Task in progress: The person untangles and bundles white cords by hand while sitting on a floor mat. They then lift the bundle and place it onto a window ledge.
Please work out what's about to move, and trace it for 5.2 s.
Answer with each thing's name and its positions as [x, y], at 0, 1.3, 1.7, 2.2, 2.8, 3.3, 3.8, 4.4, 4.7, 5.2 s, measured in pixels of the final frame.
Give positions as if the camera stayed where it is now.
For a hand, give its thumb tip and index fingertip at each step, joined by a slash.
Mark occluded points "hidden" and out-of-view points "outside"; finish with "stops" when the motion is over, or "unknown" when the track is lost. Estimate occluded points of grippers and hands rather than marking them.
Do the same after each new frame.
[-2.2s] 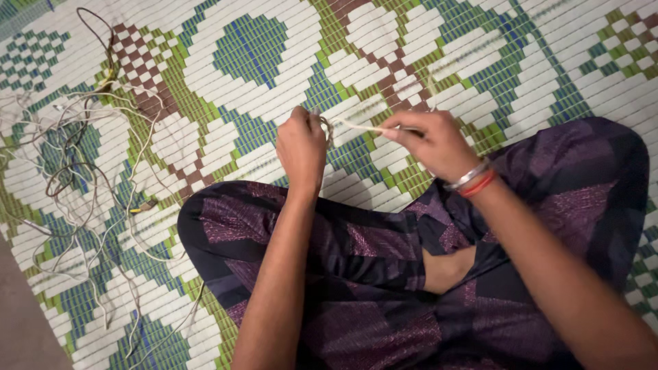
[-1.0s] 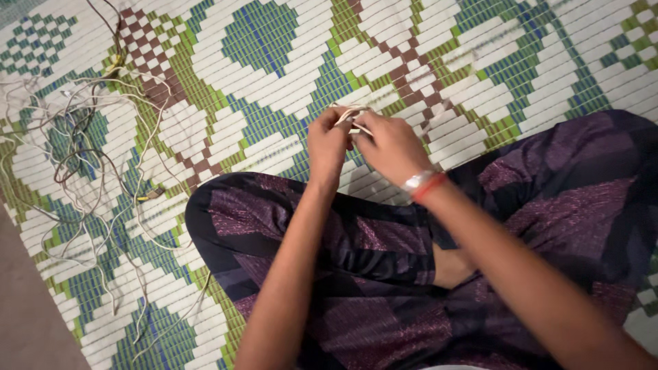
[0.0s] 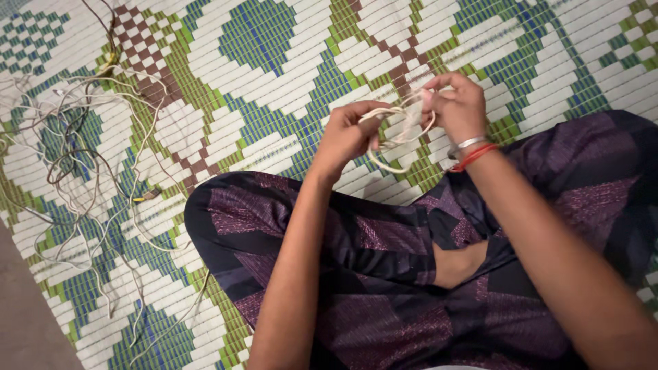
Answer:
white cord: [396, 139] [376, 146] [405, 175] [374, 147] [379, 123] [379, 124] [394, 130] [398, 166] [378, 136] [410, 150]
left hand: [378, 119]/[391, 113] [352, 114]/[361, 118] [388, 145]/[384, 163] [351, 122]/[355, 135] [373, 114]/[377, 128] [368, 102]/[364, 120] [376, 110]/[378, 122] [386, 134]/[389, 144] [339, 104]/[347, 104] [379, 133]/[370, 145]
right hand: [424, 93]/[425, 85] [435, 118]/[432, 115] [484, 89]/[520, 55] [414, 154]/[396, 137] [378, 134]/[385, 138] [430, 141]/[419, 131] [396, 132]/[388, 118] [401, 134]/[398, 122] [511, 83]/[507, 96] [466, 116]/[499, 70]

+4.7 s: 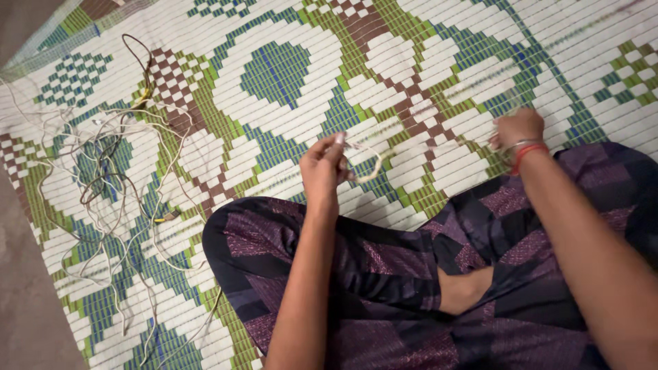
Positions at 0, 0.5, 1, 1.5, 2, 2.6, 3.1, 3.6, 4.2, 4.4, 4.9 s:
white cord: [378, 164] [408, 178] [386, 161] [393, 116] [394, 113] [378, 169] [392, 172] [401, 153] [410, 168] [401, 169] [405, 178]
left hand: [340, 136]/[347, 136] [378, 162]/[370, 173] [361, 149]/[346, 154] [365, 140]/[360, 151] [362, 145]/[360, 147] [376, 155]/[373, 159] [391, 164]/[390, 162] [344, 129]/[396, 154] [387, 155]/[381, 166] [384, 153]/[390, 157] [383, 163]/[386, 175]
right hand: [503, 116]/[500, 127] [460, 147]/[488, 105] [427, 167]/[428, 169] [377, 189]/[373, 188] [376, 188]/[370, 186] [397, 174]/[385, 168] [399, 156]/[391, 153] [409, 158]/[406, 132] [413, 152]/[409, 136] [411, 163]/[406, 162] [426, 147]/[408, 122]

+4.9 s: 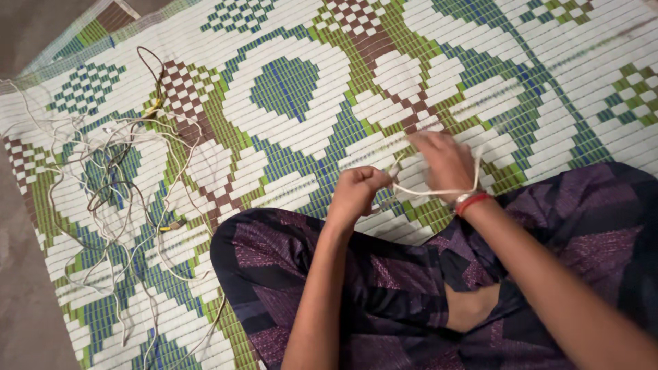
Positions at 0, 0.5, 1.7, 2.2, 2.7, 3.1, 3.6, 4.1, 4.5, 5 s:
white cord: [406, 190] [357, 175] [383, 168] [396, 193] [409, 175] [411, 175] [402, 180] [397, 177] [399, 169] [406, 161]
left hand: [385, 176]/[388, 187] [329, 156]/[332, 170] [354, 164]/[362, 175] [361, 162]/[377, 162] [378, 172]/[373, 161] [381, 189]/[382, 179] [383, 184]/[377, 179] [371, 180]/[379, 185] [377, 169]/[378, 174] [392, 176]/[384, 167]
right hand: [426, 161]/[409, 138] [464, 149]/[472, 144] [417, 169]/[420, 146] [411, 205]/[401, 197] [410, 183]/[401, 179] [406, 184]/[403, 180] [403, 185]/[399, 174] [405, 176]/[399, 163] [410, 173]/[403, 159] [409, 173]/[404, 164]

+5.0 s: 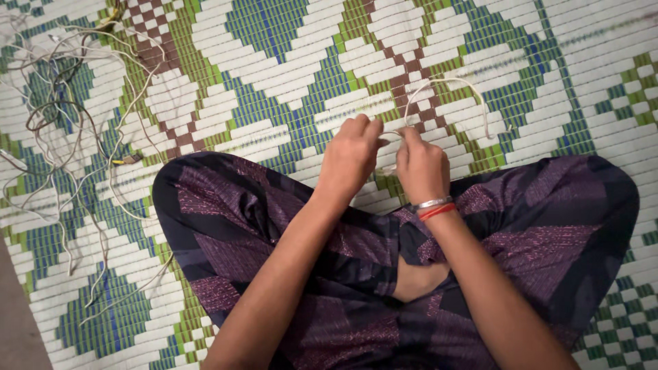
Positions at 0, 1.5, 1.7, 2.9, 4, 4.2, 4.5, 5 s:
white cord: [403, 128] [407, 122] [405, 127] [402, 153] [412, 153] [410, 153] [416, 140] [390, 146]
left hand: [385, 143]/[377, 131] [384, 143]/[388, 131] [374, 149]/[371, 148] [394, 165]/[398, 165] [389, 154]/[385, 154] [388, 157]/[380, 160] [386, 145]/[391, 142] [334, 123]/[345, 128]
right hand: [404, 142]/[401, 131] [401, 136]/[402, 126] [401, 138]/[403, 128] [406, 141]/[400, 134] [416, 139]/[416, 133] [414, 138]/[415, 134] [416, 134]/[415, 135] [399, 146]/[382, 158]

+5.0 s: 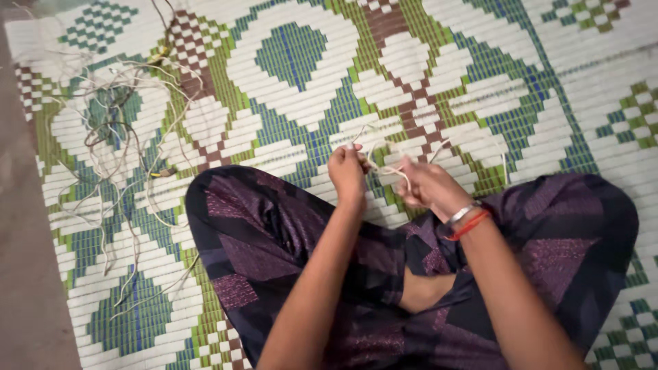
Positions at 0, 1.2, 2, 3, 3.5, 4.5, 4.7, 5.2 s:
white cord: [399, 164] [468, 107] [402, 113] [396, 108] [411, 125] [446, 178] [441, 174] [429, 179]
left hand: [349, 144]/[359, 148] [427, 161]/[415, 73] [319, 152]/[313, 157] [198, 124]/[210, 125] [218, 130]/[221, 130] [276, 127]/[264, 116] [261, 137]/[248, 129] [191, 172]/[173, 147]
right hand: [406, 162]/[391, 174] [502, 97]/[491, 131] [468, 106]/[469, 97] [596, 99]/[596, 108] [621, 97]/[635, 92] [564, 67]/[557, 24] [500, 74]/[485, 27] [371, 137]/[346, 110]

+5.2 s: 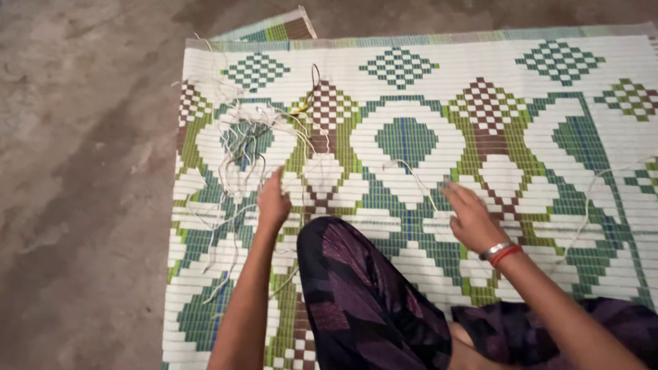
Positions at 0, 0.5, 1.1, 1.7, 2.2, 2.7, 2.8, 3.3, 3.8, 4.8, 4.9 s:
white cord: hidden [301, 156] [428, 96] [514, 171] [500, 153] [472, 190] [468, 191] [483, 201] stops
white cord: hidden hidden hidden hidden hidden hidden hidden hidden [299, 158] [470, 165] [515, 190]
left hand: [285, 195]/[282, 171] [287, 146]/[290, 142] [419, 99]/[413, 113] [386, 160]/[378, 170] [387, 167]/[389, 170] [375, 158]/[384, 172] [379, 156]/[383, 170] [324, 175]/[325, 175] [299, 155]/[296, 151] [365, 169]/[360, 178] [356, 165]/[350, 173]
right hand: [456, 216]/[442, 189] [466, 222]/[464, 191] [576, 134]/[569, 141] [656, 231]/[654, 238] [602, 209]/[591, 214] [554, 230]/[562, 225] [547, 236]/[570, 224] [462, 213]/[479, 188] [432, 217]/[437, 193] outside outside

